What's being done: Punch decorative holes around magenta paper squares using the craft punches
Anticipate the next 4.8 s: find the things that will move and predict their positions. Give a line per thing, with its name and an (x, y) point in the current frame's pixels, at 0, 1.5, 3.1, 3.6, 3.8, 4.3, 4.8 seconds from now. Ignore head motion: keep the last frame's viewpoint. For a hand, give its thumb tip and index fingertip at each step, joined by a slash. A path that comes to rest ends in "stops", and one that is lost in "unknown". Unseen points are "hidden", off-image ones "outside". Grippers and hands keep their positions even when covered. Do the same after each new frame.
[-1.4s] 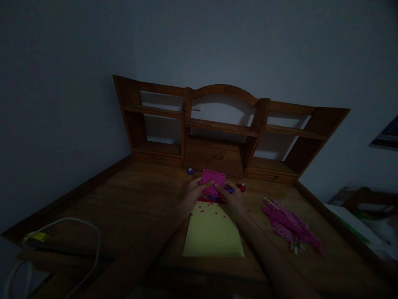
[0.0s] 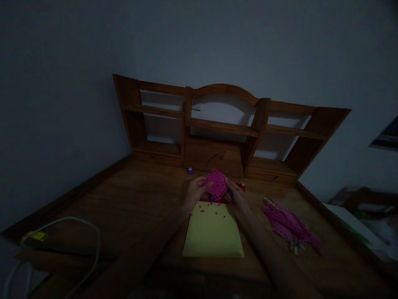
magenta punched paper square: (216, 184) (217, 185) (223, 186) (227, 187) (222, 181) (206, 172) (213, 161)
purple craft punch: hidden hidden hidden hidden hidden (214, 193) (212, 203)
left hand: (213, 183)/(210, 181) (217, 186)/(217, 180) (217, 187)/(218, 185) (219, 190)/(219, 190) (215, 184)/(216, 186) (204, 178)/(204, 179) (206, 177)/(204, 164)

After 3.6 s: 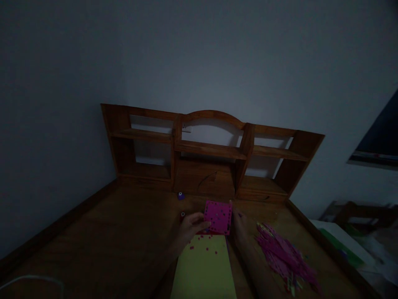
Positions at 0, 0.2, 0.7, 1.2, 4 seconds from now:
magenta punched paper square: (218, 218) (213, 211) (197, 199) (203, 189) hidden
purple craft punch: hidden hidden (205, 225) (203, 239) (162, 227)
left hand: (210, 223)/(210, 222) (206, 216)/(207, 217) (194, 207)/(194, 206) (195, 209)/(194, 194) (188, 261)/(198, 241)

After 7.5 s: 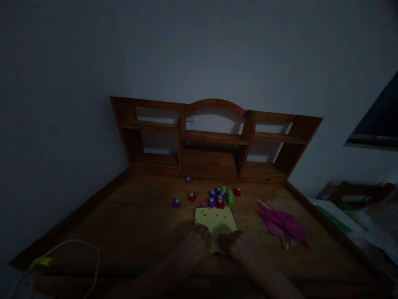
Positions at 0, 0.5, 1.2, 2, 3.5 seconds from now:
stack of colored paper with yellow top sheet: (215, 227) (214, 224) (221, 204) (203, 225) (268, 223)
purple craft punch: (211, 202) (211, 202) hidden hidden (199, 187)
left hand: (204, 243)/(206, 241) (204, 233)/(206, 236) (176, 219)/(184, 206) (168, 232)/(175, 225) (202, 188)/(202, 185)
right hand: (220, 254)/(223, 248) (224, 242)/(214, 228) (251, 204)/(239, 198) (214, 206)/(213, 201) (284, 216)/(280, 215)

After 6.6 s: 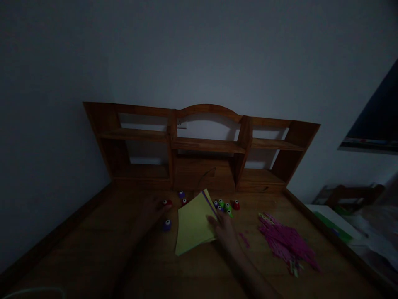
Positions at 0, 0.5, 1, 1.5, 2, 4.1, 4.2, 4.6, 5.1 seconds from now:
stack of colored paper with yellow top sheet: hidden (218, 234) (251, 255) (284, 256) (276, 251) (246, 232) (248, 236) (258, 256) (261, 250)

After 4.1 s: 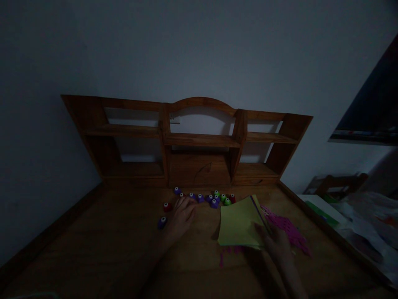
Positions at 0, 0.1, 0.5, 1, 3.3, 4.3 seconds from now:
stack of colored paper with yellow top sheet: (241, 224) (243, 228) (253, 247) (256, 240) (277, 207) (271, 197)

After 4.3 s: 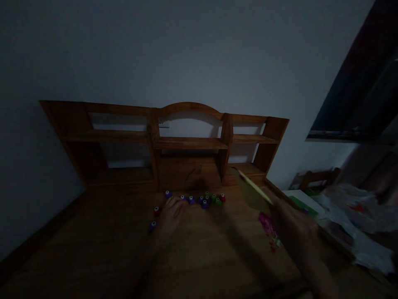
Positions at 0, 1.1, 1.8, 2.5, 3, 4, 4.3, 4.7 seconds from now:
stack of colored paper with yellow top sheet: (254, 193) (199, 241) (202, 248) (199, 245) (200, 245) stops
left hand: (183, 205)/(189, 205) (189, 274)/(197, 269) (184, 251)/(188, 254) (184, 242)/(185, 256) (182, 244)/(183, 248) (194, 272)/(196, 252) (185, 260)/(199, 246) (192, 273)/(198, 252)
right hand: (275, 211)/(265, 196) (217, 270)/(205, 257) (229, 270)/(223, 245) (215, 277)/(209, 265) (219, 265)/(218, 273) (229, 254)/(223, 254) (241, 240)/(234, 240) (243, 249)/(238, 252)

